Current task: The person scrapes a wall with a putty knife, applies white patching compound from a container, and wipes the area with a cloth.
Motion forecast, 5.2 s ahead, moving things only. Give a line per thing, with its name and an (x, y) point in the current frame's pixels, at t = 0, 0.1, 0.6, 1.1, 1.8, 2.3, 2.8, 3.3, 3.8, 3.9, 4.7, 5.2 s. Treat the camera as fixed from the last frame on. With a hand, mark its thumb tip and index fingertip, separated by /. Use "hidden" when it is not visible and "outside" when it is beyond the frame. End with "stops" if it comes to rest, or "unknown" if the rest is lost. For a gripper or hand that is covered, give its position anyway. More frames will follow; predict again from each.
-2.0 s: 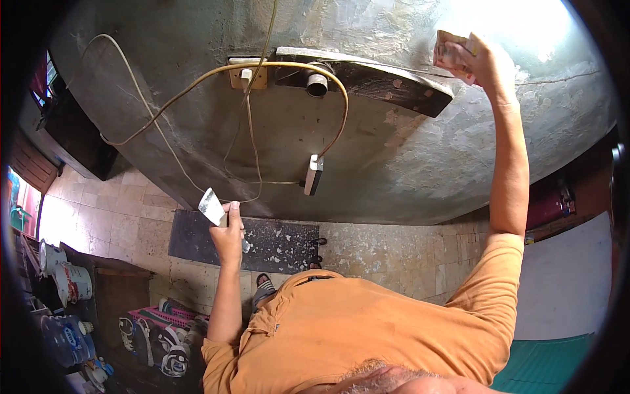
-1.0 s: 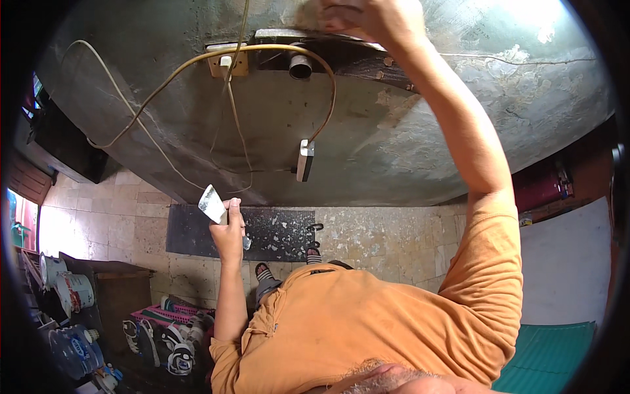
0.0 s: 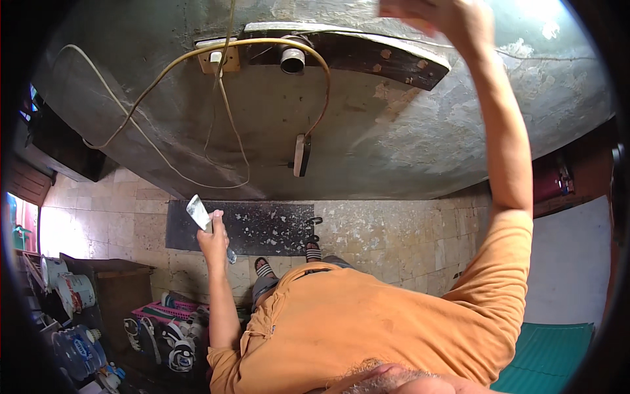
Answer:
metal putty knife: (202, 218) (206, 210) (199, 216) (200, 224) (216, 156) (276, 10) (284, 12) (314, 12) (335, 11) (343, 11) (330, 0) (348, 1)
crumpled white and red cloth: (407, 12) (353, 13) (421, 19) (453, 34) (462, 119) (403, 194) (398, 191) (399, 193) (395, 193) (394, 192) (389, 193) (385, 193)
left hand: (219, 210)/(224, 212) (222, 205)/(227, 207) (216, 210)/(220, 212) (216, 214)/(221, 216) (209, 172)/(219, 167) (264, 12)/(257, 19) (276, 13)/(264, 21) (306, 11)/(295, 16) (328, 12)/(315, 14) (336, 13)/(322, 13) (322, 1)/(307, 2) (343, 2)/(325, 0)
right hand: (405, 0)/outside (361, 3)/outside (412, 5)/outside (451, 28)/(480, 28) (473, 123)/(476, 115) (406, 189)/(416, 194) (401, 188)/(410, 192) stops

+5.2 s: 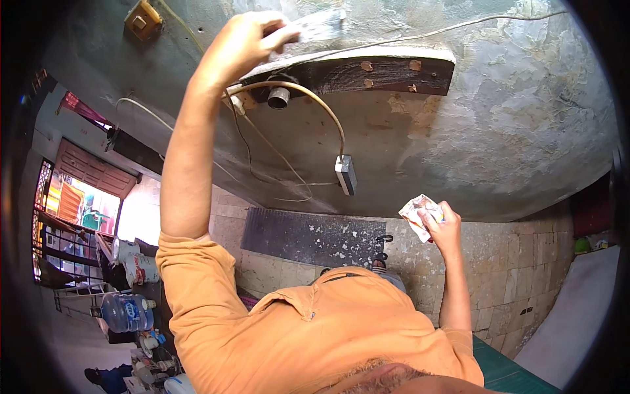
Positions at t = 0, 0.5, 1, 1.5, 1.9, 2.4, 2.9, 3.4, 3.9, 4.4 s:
metal putty knife: (307, 28) (324, 31) (291, 3) (296, 88) (290, 41) (308, 32) (324, 25) (330, 28) (307, 36) (302, 34)
crumpled white and red cloth: (420, 216) (420, 215) (418, 216) (411, 222) (404, 223) (406, 223) (407, 220) (406, 218) stops
left hand: (297, 32)/(290, 34) (313, 34)/(305, 36) (285, 4)/(285, 10) (279, 98)/(285, 103) (277, 47)/(272, 52) (294, 35)/(285, 39) (306, 31)/(299, 32) (314, 33)/(305, 32) (296, 40)/(288, 44) (288, 39)/(282, 44)
right hand: (422, 212)/(436, 216) (421, 212)/(435, 216) (419, 212)/(432, 216) (412, 218)/(423, 222) (405, 219)/(416, 222) (408, 220)/(418, 223) (408, 215)/(419, 219) (407, 214)/(418, 218) stops

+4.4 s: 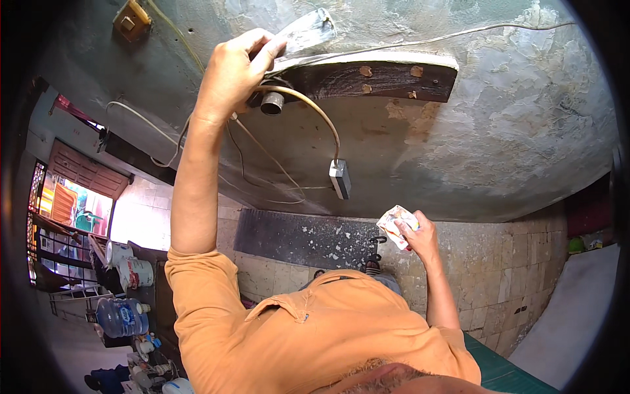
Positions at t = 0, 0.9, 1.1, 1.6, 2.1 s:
metal putty knife: (297, 35) (322, 29) (305, 47) (263, 99) (309, 35)
crumpled white and red cloth: (397, 226) (398, 224) (396, 226) (385, 230) (386, 238)
left hand: (282, 41)/(276, 46) (308, 33)/(296, 37) (283, 7)/(281, 17) (244, 113)/(256, 111) (290, 55)/(297, 31)
right hand: (399, 222)/(410, 225) (399, 219)/(411, 224) (396, 222)/(408, 226) (387, 225)/(399, 229) (388, 234)/(399, 239)

